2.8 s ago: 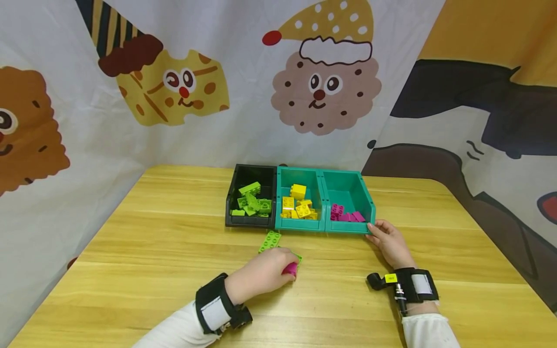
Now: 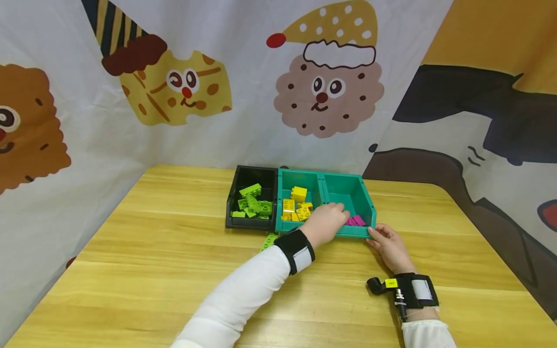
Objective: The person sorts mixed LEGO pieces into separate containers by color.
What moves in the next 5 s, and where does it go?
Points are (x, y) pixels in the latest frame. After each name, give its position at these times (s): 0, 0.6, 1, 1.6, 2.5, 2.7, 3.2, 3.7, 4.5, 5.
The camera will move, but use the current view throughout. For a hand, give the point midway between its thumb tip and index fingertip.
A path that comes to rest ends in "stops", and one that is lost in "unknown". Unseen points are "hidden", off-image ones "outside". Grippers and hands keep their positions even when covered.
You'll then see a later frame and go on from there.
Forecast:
left hand: (348, 221) (347, 220) (345, 222) (347, 225) (343, 233) (337, 241) (313, 242) (303, 250) (300, 269) (303, 269)

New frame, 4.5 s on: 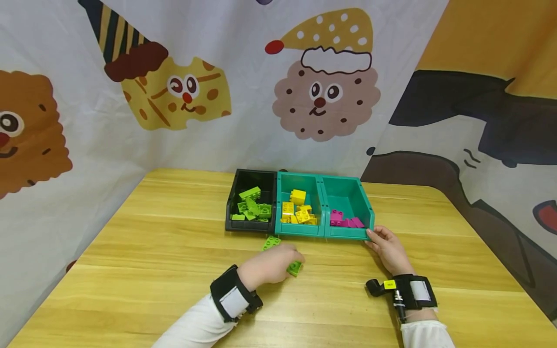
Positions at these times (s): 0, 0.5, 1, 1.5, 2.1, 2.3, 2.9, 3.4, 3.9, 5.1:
lime green LEGO brick: (294, 268) (296, 269) (302, 266) (280, 225) (253, 205) (257, 208) (261, 210) (257, 204) (258, 199) (262, 197)
left hand: (299, 271) (302, 271) (310, 268) (290, 226) (262, 206) (260, 210) (259, 212) (255, 209) (256, 200) (265, 207)

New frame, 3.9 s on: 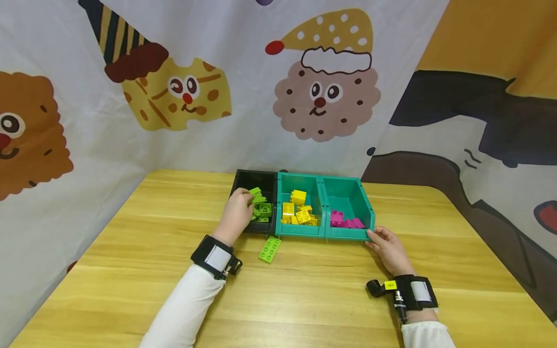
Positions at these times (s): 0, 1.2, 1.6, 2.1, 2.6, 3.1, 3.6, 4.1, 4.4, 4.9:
long lime green LEGO plate: (270, 249) (270, 249) (270, 249) (270, 249) (270, 249) (275, 247) (276, 249) (279, 253) (280, 253) (276, 243)
left hand: (256, 201) (266, 208) (270, 205) (275, 213) (277, 241) (276, 261) (267, 254) (272, 257) (273, 256) (273, 247)

